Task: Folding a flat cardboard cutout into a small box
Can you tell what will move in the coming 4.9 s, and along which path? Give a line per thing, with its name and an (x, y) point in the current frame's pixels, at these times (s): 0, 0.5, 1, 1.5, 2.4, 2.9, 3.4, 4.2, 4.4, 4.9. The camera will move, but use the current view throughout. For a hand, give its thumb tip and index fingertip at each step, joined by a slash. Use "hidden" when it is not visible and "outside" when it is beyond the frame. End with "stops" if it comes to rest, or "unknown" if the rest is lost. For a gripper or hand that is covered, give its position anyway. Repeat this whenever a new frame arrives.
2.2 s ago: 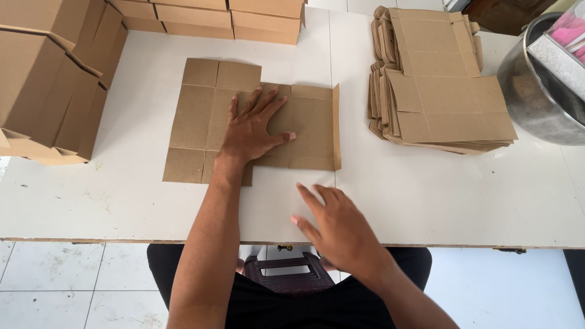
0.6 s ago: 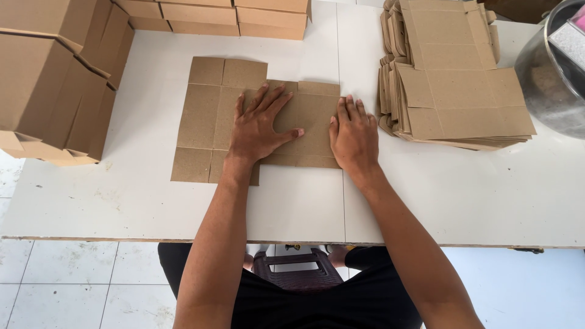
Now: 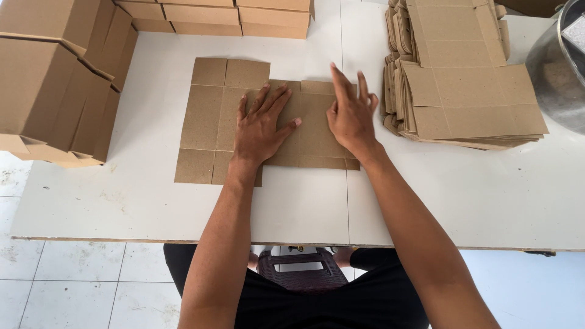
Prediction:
left hand: (299, 120)/(290, 93) (288, 112)/(287, 90) (288, 112)/(287, 90) (290, 113)/(288, 90) (295, 97)/(293, 76) (305, 105)/(306, 100) (293, 118)/(293, 92) (288, 121)/(297, 98) (281, 100)/(279, 77) (266, 77)/(263, 53)
right hand: (337, 106)/(334, 66) (301, 114)/(303, 95) (318, 114)/(321, 92) (318, 114)/(318, 105) (319, 111)/(321, 89) stops

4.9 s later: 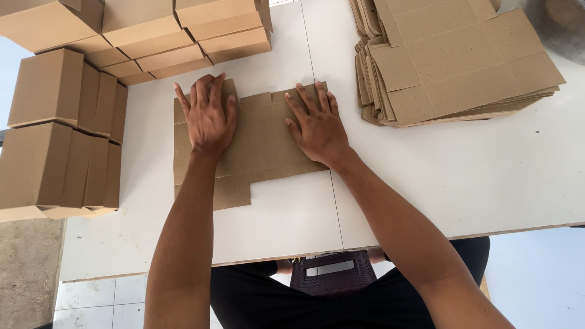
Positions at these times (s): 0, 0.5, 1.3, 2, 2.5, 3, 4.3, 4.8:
left hand: (232, 99)/(224, 78) (245, 129)/(245, 120) (221, 136)/(212, 116) (193, 138)/(196, 138) (217, 126)/(212, 108) (201, 102)/(193, 92) (191, 140)/(186, 124) (156, 148)/(176, 137)

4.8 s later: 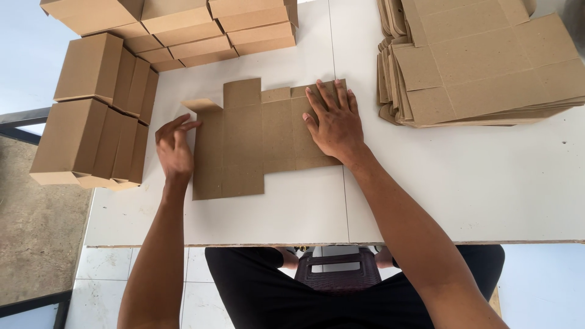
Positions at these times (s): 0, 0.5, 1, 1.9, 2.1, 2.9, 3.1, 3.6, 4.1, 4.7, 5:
left hand: (181, 129)/(199, 121) (198, 115)/(199, 99) (235, 113)/(239, 97) (259, 123)/(245, 102) (261, 144)/(248, 120) (272, 204)/(279, 177) (275, 204)/(289, 178) (242, 166)/(239, 148) (239, 151)/(235, 135) (230, 125)/(225, 113) (229, 124)/(224, 114)

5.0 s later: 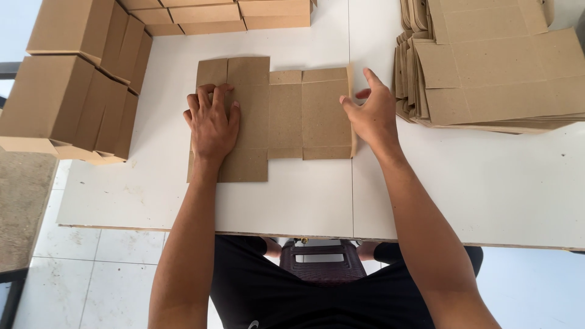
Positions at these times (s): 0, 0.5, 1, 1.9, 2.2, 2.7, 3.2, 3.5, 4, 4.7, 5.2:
brown cardboard box cutout: (271, 117) (268, 117) (254, 119) (251, 120) (249, 119) (253, 119) (263, 121) (270, 119) (309, 135) (319, 132) (322, 121)
left hand: (234, 105)/(229, 93) (232, 107)/(227, 94) (227, 103)/(227, 95) (247, 112)/(232, 94) (245, 110)/(233, 93) (247, 115)/(232, 96) (248, 113)/(236, 94) (245, 107)/(246, 95) (296, 164)/(280, 132) (290, 135)/(279, 117) (284, 112)/(277, 92)
right hand: (346, 99)/(368, 70) (355, 104)/(363, 84) (272, 140)/(266, 125) (269, 150)/(279, 117) (272, 181)/(278, 144) (241, 232)/(233, 210) (289, 166)/(290, 137) (306, 171)/(307, 144) (351, 163)/(359, 135) (361, 125)/(368, 101) (359, 114)/(363, 104)

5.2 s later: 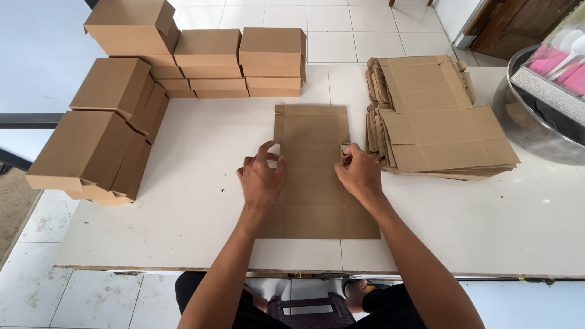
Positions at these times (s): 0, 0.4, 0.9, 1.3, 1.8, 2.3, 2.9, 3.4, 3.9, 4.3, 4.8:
left hand: (281, 161)/(275, 145) (290, 154)/(280, 142) (281, 149)/(282, 135) (274, 151)/(263, 124) (282, 150)/(279, 133) (270, 146)/(269, 144) (267, 146)/(269, 134) (261, 161)/(276, 149) (274, 159)/(286, 152) (272, 145)/(282, 148) (269, 146)/(286, 136)
right hand: (341, 164)/(344, 156) (342, 157)/(346, 155) (342, 156)/(345, 155) (344, 156)/(348, 149) (345, 157)/(346, 148) (344, 158)/(345, 156) (353, 166)/(357, 140) (352, 158)/(349, 137) (364, 150)/(359, 133) (360, 155)/(354, 140) (363, 148)/(346, 139)

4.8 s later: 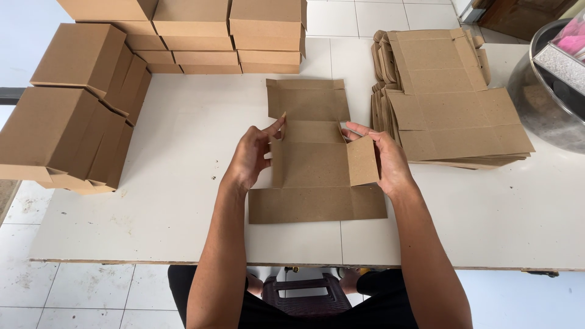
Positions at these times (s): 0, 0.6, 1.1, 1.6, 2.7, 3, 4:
left hand: (266, 131)/(284, 120) (291, 128)/(274, 119) (285, 130)/(284, 130) (282, 129)/(280, 118) (290, 133)/(285, 113) (292, 134)/(287, 114) (285, 196)/(259, 161)
right hand: (371, 134)/(350, 123) (357, 127)/(349, 123) stops

